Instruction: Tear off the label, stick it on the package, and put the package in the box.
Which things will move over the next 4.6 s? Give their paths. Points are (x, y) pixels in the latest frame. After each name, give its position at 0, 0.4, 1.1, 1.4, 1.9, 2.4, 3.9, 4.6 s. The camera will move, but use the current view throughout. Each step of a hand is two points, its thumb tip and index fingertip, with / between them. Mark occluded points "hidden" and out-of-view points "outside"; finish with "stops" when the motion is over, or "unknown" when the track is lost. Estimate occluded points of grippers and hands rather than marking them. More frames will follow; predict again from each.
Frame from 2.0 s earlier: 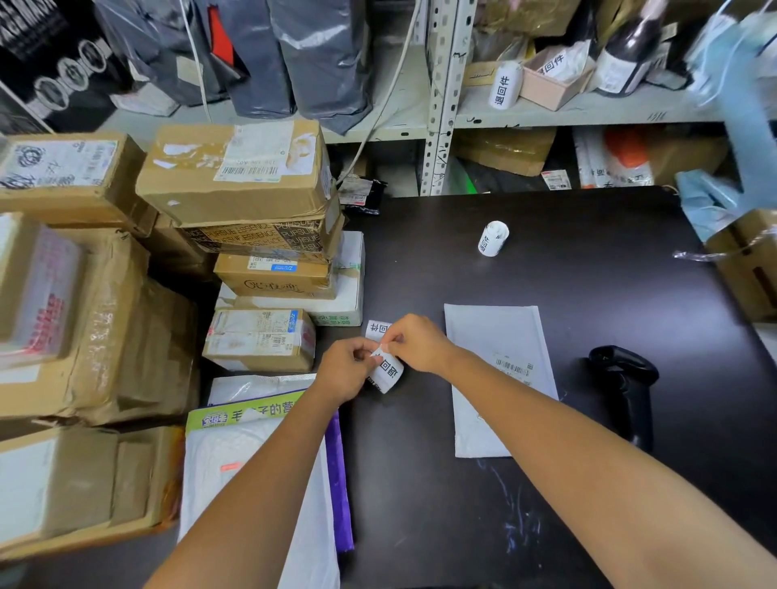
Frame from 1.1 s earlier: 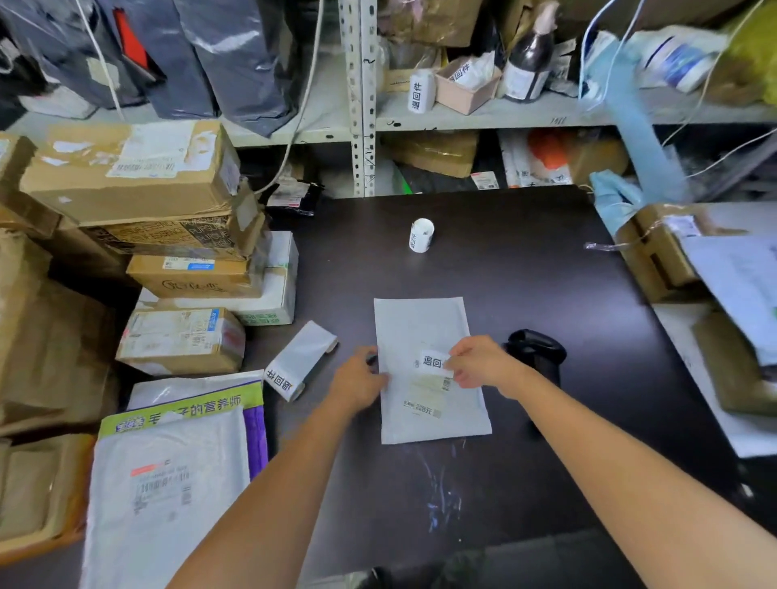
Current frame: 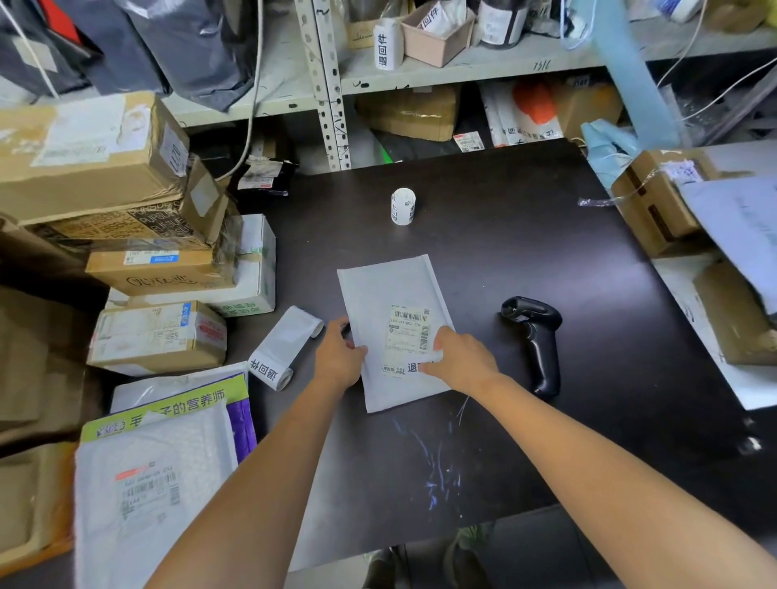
white padded envelope with yellowish shipping label: (398, 332) (403, 332) (380, 347) (227, 507) hidden hidden outside outside
small white sticker with Chinese characters: (415, 367) (422, 365) (402, 374) (290, 502) outside hidden outside outside
left hand: (364, 350)/(351, 321) (365, 349)/(352, 320) (339, 380)/(307, 349) (182, 573)/(114, 545) unknown
right hand: (422, 365)/(439, 348) (430, 340)/(443, 311) (400, 330)/(396, 287) (261, 447)/(237, 370) outside unknown

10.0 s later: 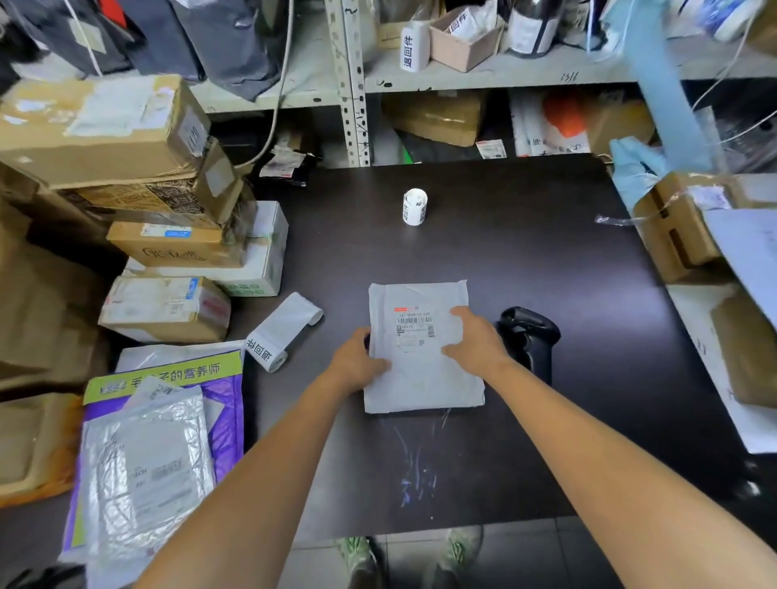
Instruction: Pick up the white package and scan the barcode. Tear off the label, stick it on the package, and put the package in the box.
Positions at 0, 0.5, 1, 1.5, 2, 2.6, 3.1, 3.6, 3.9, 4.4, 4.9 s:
white bubble mailer with red-marked label: (421, 346) (422, 347) (421, 346) (425, 347) (426, 346) (427, 346) (427, 347) (413, 351) (408, 353) stops
black barcode scanner: (533, 338) (529, 350) (524, 346) (491, 334) (466, 328) (465, 327) (463, 326) (509, 348) (513, 354) (520, 349) (525, 342)
left hand: (386, 365)/(376, 335) (379, 367)/(371, 350) (388, 362)/(377, 349) (389, 366)/(381, 344) (391, 367)/(384, 335) (388, 369)/(383, 339) (389, 369)/(382, 339) (371, 373)/(366, 343) (366, 378)/(361, 348) (359, 375)/(353, 354) (251, 338)/(251, 320)
right hand: (446, 345)/(453, 310) (532, 330)/(545, 324) (515, 363)/(536, 357) (476, 334)/(483, 346) (452, 319)/(452, 337) (449, 319)/(453, 337) (445, 318)/(454, 334) (495, 344)/(500, 346) (503, 355)/(508, 351) (514, 352)/(540, 347) (352, 333)/(360, 332)

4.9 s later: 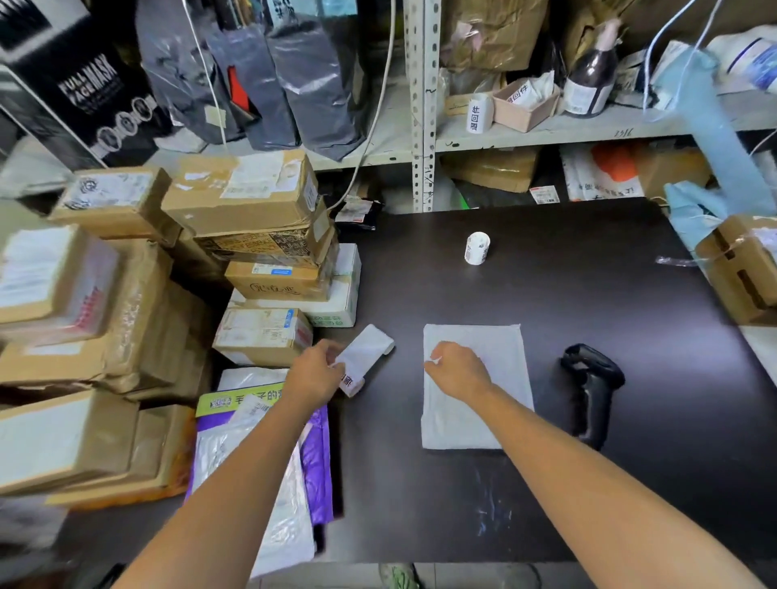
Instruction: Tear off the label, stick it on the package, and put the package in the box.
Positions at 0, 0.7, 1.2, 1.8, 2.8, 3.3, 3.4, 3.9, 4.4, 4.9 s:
white bubble mailer with red-marked label: (477, 386) (477, 386) (477, 386) (477, 386) (477, 386) (477, 386) (477, 386) (477, 386) (478, 405) (282, 546)
curled strip of white labels: (362, 358) (379, 340) (375, 328) (384, 342) (389, 347) stops
small white sticker with Chinese characters: hidden (376, 338) (373, 334) (403, 327) (487, 396) (484, 402) (484, 402) (492, 401) (499, 417) outside
left hand: (341, 364)/(339, 347) (365, 364)/(357, 350) (369, 337)/(375, 330) (376, 353)/(373, 348) (423, 385)/(419, 375) (441, 397)/(435, 363) (441, 398)/(437, 362) (443, 398)/(440, 362) (450, 424)/(440, 387) outside/(197, 575)
right hand: (430, 363)/(435, 362) (397, 323)/(399, 327) (375, 328)/(374, 325) (420, 316)/(409, 309) (497, 394)/(495, 387) (489, 400)/(499, 395) (489, 401)/(499, 395) (506, 394)/(524, 366) (510, 409)/(509, 363) (325, 513)/(303, 455)

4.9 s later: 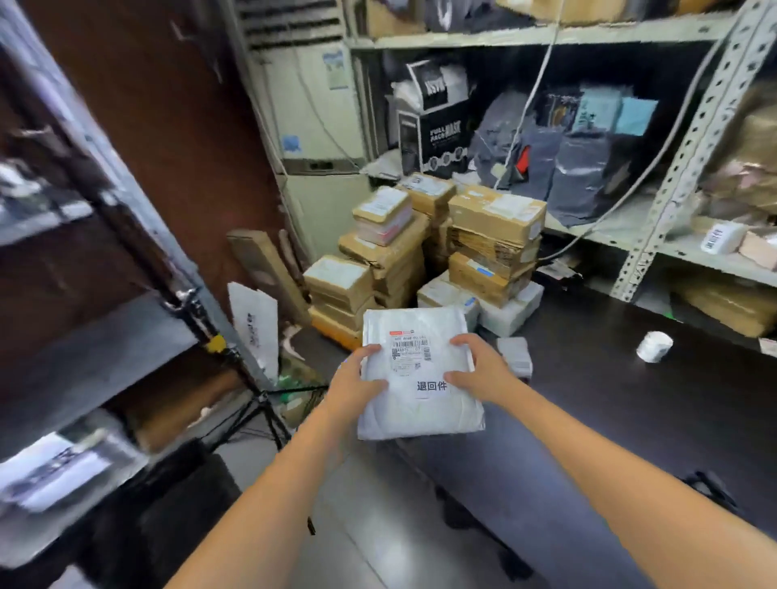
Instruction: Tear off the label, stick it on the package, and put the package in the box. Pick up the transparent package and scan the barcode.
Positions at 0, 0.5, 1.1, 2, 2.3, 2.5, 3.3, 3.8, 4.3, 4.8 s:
white bubble mailer with red-marked label: (419, 372) (35, 525) outside outside outside outside outside outside hidden hidden
small white sticker with Chinese characters: (431, 385) (7, 553) outside outside outside outside outside hidden hidden hidden
left hand: (384, 386)/(381, 350) outside outside outside outside outside outside outside (167, 358)/(184, 341) (331, 358)/(339, 345)
right hand: (446, 376)/(452, 345) (84, 509)/(99, 459) outside outside/(51, 578) outside/(66, 578) outside/(67, 580) outside outside/(1, 348) (229, 370)/(256, 358) (385, 375)/(406, 367)

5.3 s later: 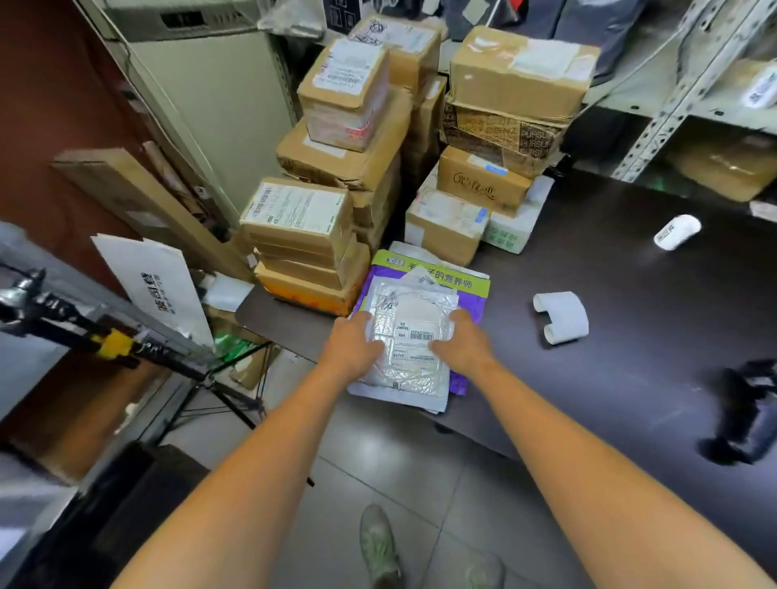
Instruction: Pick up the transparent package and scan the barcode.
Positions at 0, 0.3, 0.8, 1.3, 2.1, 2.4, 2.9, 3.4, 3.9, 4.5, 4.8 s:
transparent silvery package: (407, 345) (404, 349) (424, 325) (515, 313) (625, 351) (615, 340) (616, 338) (619, 341) (636, 335) (638, 342) (636, 342)
black barcode scanner: (743, 410) (743, 410) (743, 410) (743, 410) (743, 410) (743, 410) (751, 411) (723, 404) (722, 369) (732, 378) (734, 379)
left hand: (379, 343)/(369, 315) (389, 347)/(372, 321) (403, 318)/(395, 295) (493, 305)/(490, 272) (611, 347)/(614, 307) (602, 333)/(603, 305) (604, 334)/(606, 308) (598, 334)/(610, 314) (624, 329)/(633, 307) (624, 334)/(635, 311) (623, 335)/(633, 313)
right hand: (430, 343)/(451, 318) (431, 350)/(447, 319) (449, 325)/(466, 285) (537, 318)/(560, 285) (682, 362)/(677, 336) (663, 349)/(662, 331) outside (733, 403)/(746, 406) (753, 351)/(750, 365) (768, 362)/(764, 373) (770, 361)/(761, 371)

